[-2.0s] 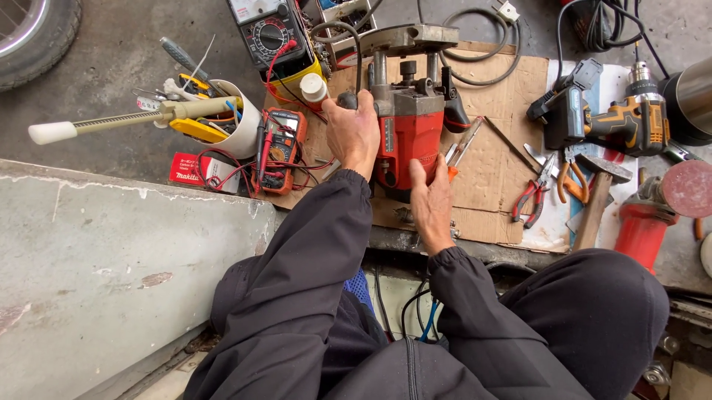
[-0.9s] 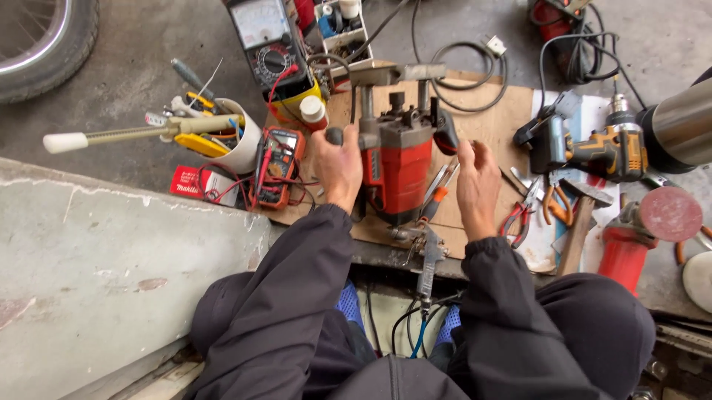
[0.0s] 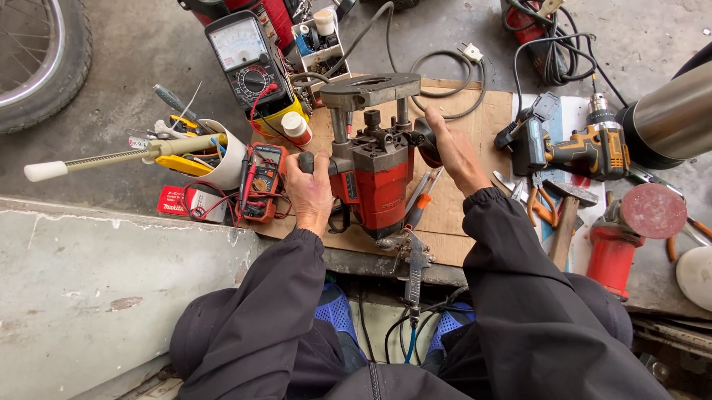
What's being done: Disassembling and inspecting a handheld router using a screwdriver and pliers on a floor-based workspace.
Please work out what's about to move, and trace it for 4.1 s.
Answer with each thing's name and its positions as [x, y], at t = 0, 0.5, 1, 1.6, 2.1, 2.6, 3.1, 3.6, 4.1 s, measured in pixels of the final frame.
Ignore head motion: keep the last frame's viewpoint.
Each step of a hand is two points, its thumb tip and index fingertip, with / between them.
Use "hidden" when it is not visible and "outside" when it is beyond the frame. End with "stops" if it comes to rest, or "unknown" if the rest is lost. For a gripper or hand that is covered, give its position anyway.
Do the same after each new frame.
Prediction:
red plunge router: [375, 158] [380, 161] [395, 166] [409, 165] [410, 167] [405, 169] [396, 163] stops
left hand: [325, 152]/[313, 163] [330, 155]/[316, 165] [350, 155]/[335, 160] [365, 146]/[348, 149] [366, 145]/[350, 147] [358, 147]/[344, 147] [352, 140]/[338, 144] stops
right hand: [427, 113]/[424, 144] [454, 135]/[446, 139] [453, 151]/[438, 169] [457, 154]/[453, 172] [450, 158]/[456, 162] [479, 169]/[459, 180] [397, 219]/[400, 222] [436, 128]/[453, 139] [472, 134]/[461, 145]

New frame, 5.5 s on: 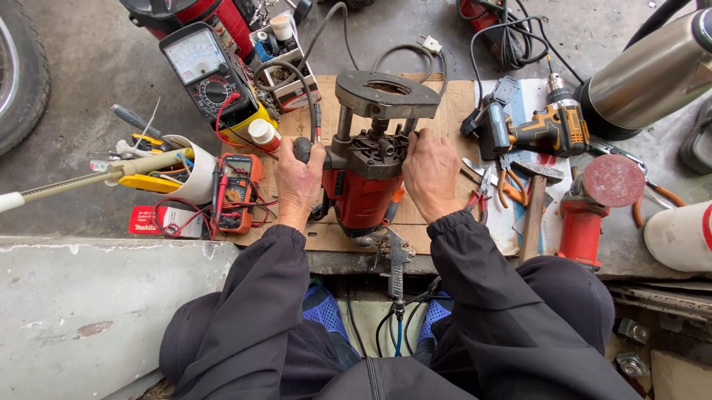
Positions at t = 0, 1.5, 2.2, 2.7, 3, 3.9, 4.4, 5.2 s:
red plunge router: [370, 158] [359, 155] [361, 150] [362, 93] [368, 98] [363, 111] [381, 103] [378, 102]
left hand: [322, 144]/[308, 150] [309, 142]/[298, 149] [305, 144]/[295, 151] [295, 94]/[299, 115] [301, 91]/[304, 108] [300, 153]/[297, 136] [365, 169]/[350, 123] [364, 173]/[341, 126]
right hand: [414, 134]/[419, 141] [397, 113]/[426, 121] [436, 121]/[411, 140] [436, 82]/[433, 91] [440, 83]/[436, 96] [503, 85]/[487, 83] [457, 112]/[467, 90] [408, 116]/[441, 66]

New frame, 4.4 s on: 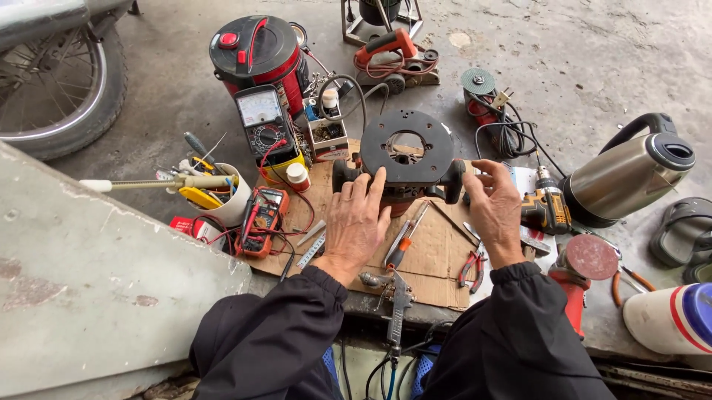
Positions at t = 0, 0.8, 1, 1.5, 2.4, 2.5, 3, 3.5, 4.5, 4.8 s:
small white bottle with red label: [298, 177] [298, 177] [298, 177] [298, 177] [310, 170] [315, 166] [317, 124] stops
yellow box of screws: [278, 170] [278, 170] [278, 170] [278, 170] [278, 170] [278, 170] [278, 170] [278, 170] [295, 158] [291, 155]
left hand: [387, 207]/[383, 168] [384, 211]/[374, 169] [383, 211]/[374, 169] [291, 190]/[278, 186] [315, 176]/[305, 164] [320, 171]/[309, 159] [308, 126]/[301, 123] [288, 163]/[263, 152] [295, 158]/[243, 138] [288, 161]/[242, 129]
right hand: [466, 174]/[474, 160] [428, 171]/[457, 139] [424, 170]/[459, 141] [454, 165]/[482, 133] [436, 164]/[443, 148] [431, 164]/[438, 148] [438, 170]/[447, 157] [466, 170]/[473, 155] [477, 190]/[481, 176] [461, 202]/[459, 187]

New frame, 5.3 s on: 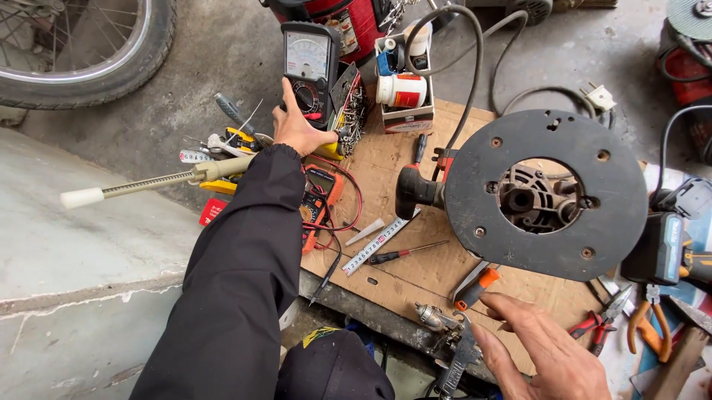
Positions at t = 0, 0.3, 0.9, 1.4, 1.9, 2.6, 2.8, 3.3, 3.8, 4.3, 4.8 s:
black analog multimeter: [308, 72] [299, 69] [294, 85] stops
yellow box of screws: [344, 114] [333, 116] [328, 120] stops
left hand: [332, 136]/[280, 77] [310, 142]/[276, 77] [324, 161]/[326, 157] [356, 146]/[350, 143] [347, 144]/[347, 145] [337, 146]/[339, 144] [339, 146]/[341, 145] [341, 148]/[343, 147] [348, 152]/[348, 152] [327, 133]/[326, 136] [311, 118]/[318, 123]
right hand: [478, 337]/[485, 301] [471, 344]/[481, 303] [458, 344]/[466, 303] [461, 337]/[469, 295] [466, 340]/[474, 303] [468, 350]/[476, 312] [471, 350]/[478, 313] [471, 346]/[478, 311] [467, 348]/[476, 311] [466, 351]/[470, 309] [407, 250]/[420, 231]

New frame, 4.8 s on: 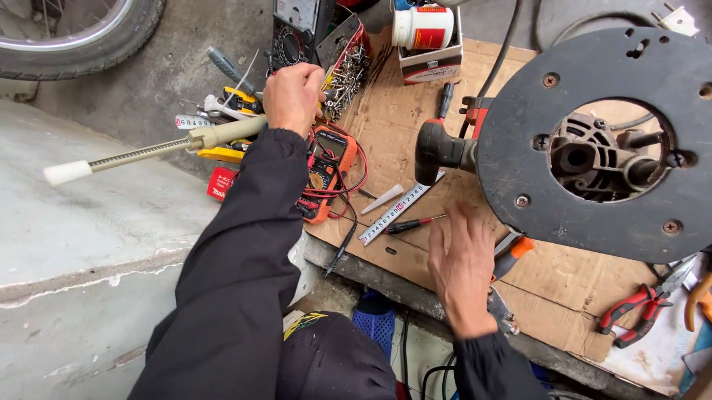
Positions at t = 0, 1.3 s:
thin screwdriver with black and red handle: [421, 222] [428, 250]
left hand: [315, 75]/[323, 80] [369, 132]/[334, 123]
right hand: [433, 230]/[448, 207] [433, 192]/[438, 208]

